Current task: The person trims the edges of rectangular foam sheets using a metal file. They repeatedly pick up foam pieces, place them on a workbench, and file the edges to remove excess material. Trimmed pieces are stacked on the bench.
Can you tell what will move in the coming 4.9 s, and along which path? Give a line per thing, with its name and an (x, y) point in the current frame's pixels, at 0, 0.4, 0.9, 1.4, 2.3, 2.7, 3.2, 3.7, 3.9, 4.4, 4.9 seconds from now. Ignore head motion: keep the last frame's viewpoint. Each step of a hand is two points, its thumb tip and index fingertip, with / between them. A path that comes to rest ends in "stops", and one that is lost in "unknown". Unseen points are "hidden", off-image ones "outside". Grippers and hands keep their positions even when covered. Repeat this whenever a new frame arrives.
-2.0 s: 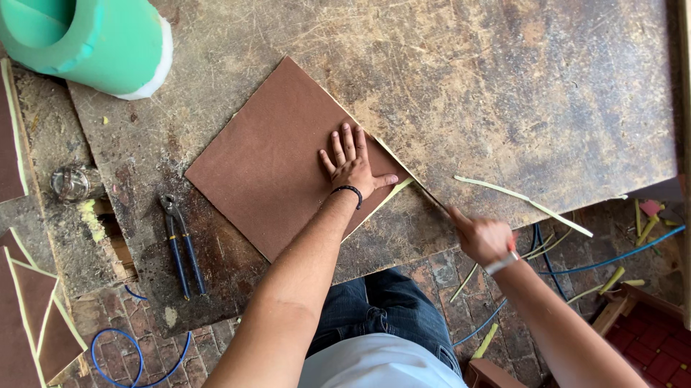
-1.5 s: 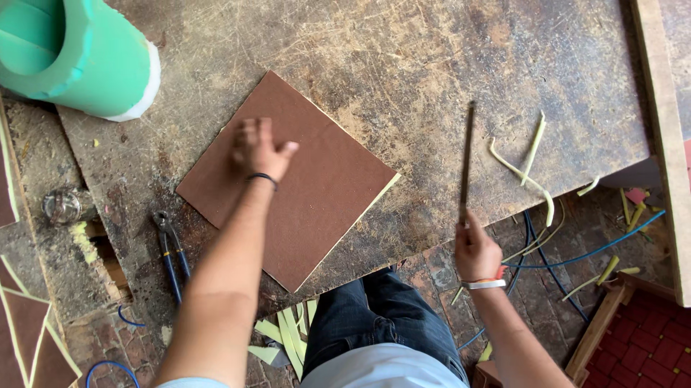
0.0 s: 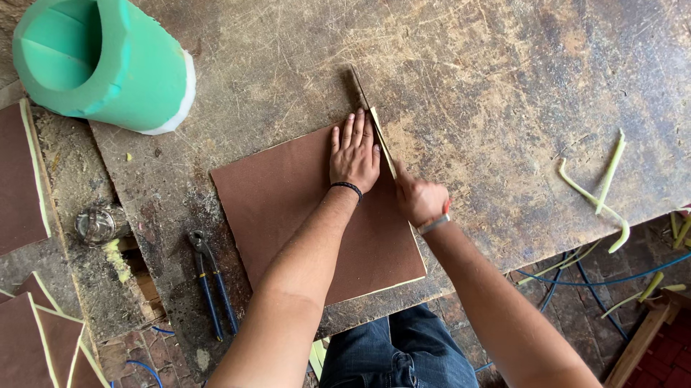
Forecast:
flat metal file blade: (375, 121) (394, 173) (411, 224) (560, 215) (442, 150) (310, 146) (291, 161) (312, 164) (312, 162) (423, 177) (592, 196)
brown foam-backed sheet: (313, 216) (318, 213) (316, 216) (315, 204) (125, 200) outside (28, 351) stops
brown foam-backed sheet: hidden hidden hidden hidden outside outside outside outside outside outside (414, 32)
left hand: (377, 144)/(366, 116) (375, 145)/(365, 114) (376, 143)/(367, 112) (315, 227)/(294, 203) (109, 297)/(111, 290) outside/(27, 387) (34, 215)/(39, 221) outside outside unknown
right hand: (399, 180)/(397, 163) (410, 220)/(409, 200) (430, 269)/(427, 246) (541, 270)/(553, 263) (431, 188)/(436, 181) (316, 189)/(323, 180) (299, 206)/(307, 196) (314, 204)/(324, 194) (313, 205)/(322, 196) (408, 222)/(414, 213) (556, 242)/(560, 235)

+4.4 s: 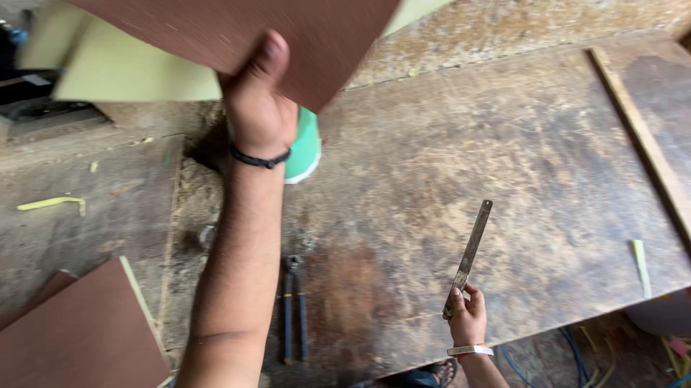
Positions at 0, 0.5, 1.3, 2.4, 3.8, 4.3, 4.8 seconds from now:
flat metal file blade: (469, 257) (594, 290) (560, 294) (494, 239) (523, 277) (442, 233) (423, 217)
brown foam-backed sheet: (238, 43) (468, 164) (474, 159) (371, 256) (369, 282) (369, 272) (371, 272)
left hand: (271, 55)/(259, 18) (445, 209)/(436, 206) (449, 167)/(438, 165) (407, 294)/(419, 307) (330, 231)/(332, 227) (419, 231)/(413, 209) (418, 232)/(414, 213)
right hand: (456, 290)/(459, 285) (575, 324)/(576, 321) (549, 330)/(547, 325) (505, 264)/(502, 263) (522, 322)/(523, 315) (455, 275)/(455, 265) (434, 254)/(436, 245)

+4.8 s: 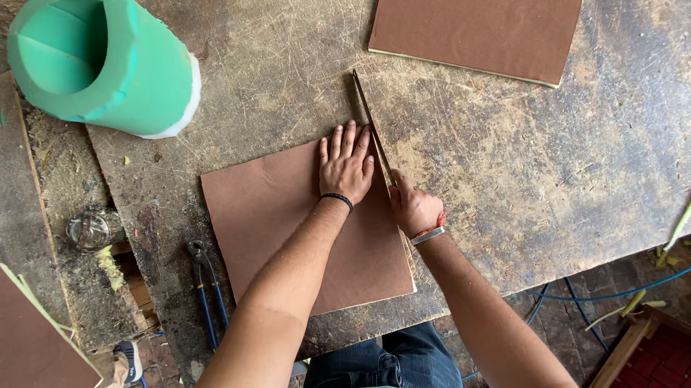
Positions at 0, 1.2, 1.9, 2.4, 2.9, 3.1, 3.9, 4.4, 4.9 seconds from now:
flat metal file blade: (375, 135) (398, 228) (414, 242) (518, 309) (445, 242) (449, 232) (351, 203) (343, 196) (219, 236)
brown foam-backed sheet: (306, 226) (305, 224) (310, 243) (310, 244) (322, 210) (327, 216) outside outside outside
left hand: (369, 156)/(364, 128) (379, 290)/(378, 259) (391, 311)/(404, 266) (381, 293)/(381, 256) (268, 232)/(249, 225) (280, 218)/(285, 219) (26, 376)/(42, 370) (61, 353)/(71, 359) (109, 324)/(110, 316)
right hand: (391, 186)/(394, 171) (408, 287)/(413, 266) (425, 301)/(428, 285) (476, 343)/(484, 333) (436, 291)/(443, 276) (434, 280)/(443, 268) (353, 244)/(363, 229) (340, 241)/(352, 224) (256, 280)/(255, 264)

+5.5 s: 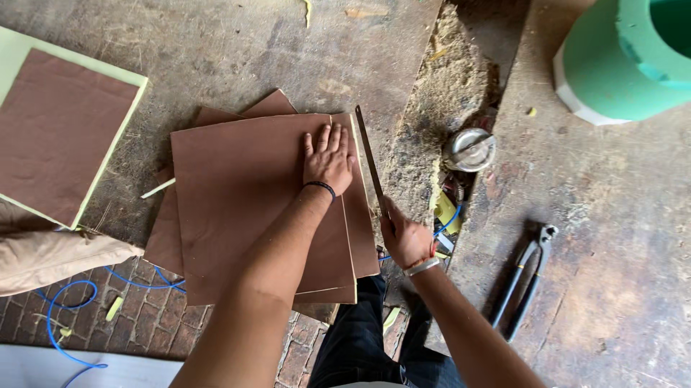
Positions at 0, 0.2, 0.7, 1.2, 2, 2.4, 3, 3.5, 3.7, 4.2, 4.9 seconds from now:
flat metal file blade: (373, 167) (363, 152) (365, 175) (361, 157) (434, 225) (528, 284) outside outside outside outside outside
left hand: (352, 157)/(343, 128) (352, 157)/(344, 128) (354, 159)/(347, 131) (353, 148)/(348, 123) (361, 160)/(363, 137) (368, 154)/(370, 152) outside outside outside outside outside
right hand: (382, 216)/(383, 194) (376, 196)/(377, 179) (378, 218)/(378, 201) (375, 207)/(375, 189) (427, 286)/(436, 264) (498, 356)/(521, 338) outside outside outside outside outside

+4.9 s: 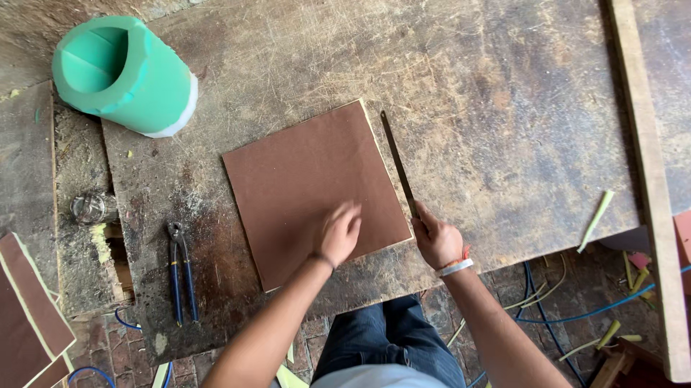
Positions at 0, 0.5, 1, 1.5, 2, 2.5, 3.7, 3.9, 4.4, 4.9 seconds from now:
flat metal file blade: (399, 167) (376, 137) (381, 157) (487, 184) (519, 260) (394, 222) (473, 232) (470, 216) (477, 229) (560, 207)
brown foam-backed sheet: (316, 194) (314, 194) (313, 196) (314, 195) (280, 206) (283, 241) (277, 241) (278, 243) (281, 253) (282, 256)
left hand: (360, 219)/(356, 205) (370, 137)/(359, 112) (368, 140)/(358, 117) (382, 146)/(359, 121) (354, 213)/(365, 196) (349, 250)/(332, 225) (373, 248)/(333, 202) (371, 254)/(337, 209) (367, 268)/(342, 226) (364, 281)/(346, 236)
right hand: (414, 221)/(415, 201) (397, 180)/(395, 162) (399, 198)/(398, 181) (474, 239)/(485, 222) (515, 309)/(514, 305) (422, 267)/(421, 254) (476, 289)/(479, 270) (483, 268)/(491, 258) (498, 276)/(495, 266) (542, 240)/(534, 238)

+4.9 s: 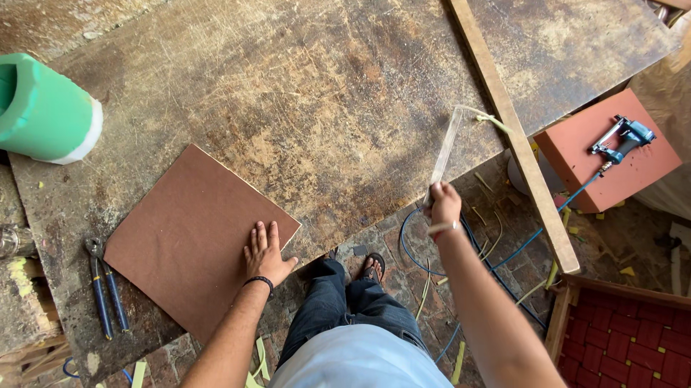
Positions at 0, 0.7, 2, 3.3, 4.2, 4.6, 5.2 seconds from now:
flat metal file blade: (444, 154) (436, 157) (446, 210) (169, 193) (158, 239) (222, 237) (202, 228)
brown foam-backed sheet: (200, 242) (204, 231) (237, 208) outside outside stops
blue-handled pincers: (105, 286) (105, 286) (105, 286) (105, 286) (105, 286) (105, 265) (79, 288)
left hand: (295, 260)/(271, 221) (259, 264)/(247, 241) (204, 241)/(207, 237) outside (122, 301)/(119, 295) (154, 281)/(133, 268) (131, 292)/(116, 285)
right hand: (438, 185)/(432, 186) (434, 186)/(428, 187) (415, 208)/(410, 212) (188, 239)/(192, 234) (182, 277)/(184, 273) (235, 274)/(238, 269) (220, 260)/(224, 258)

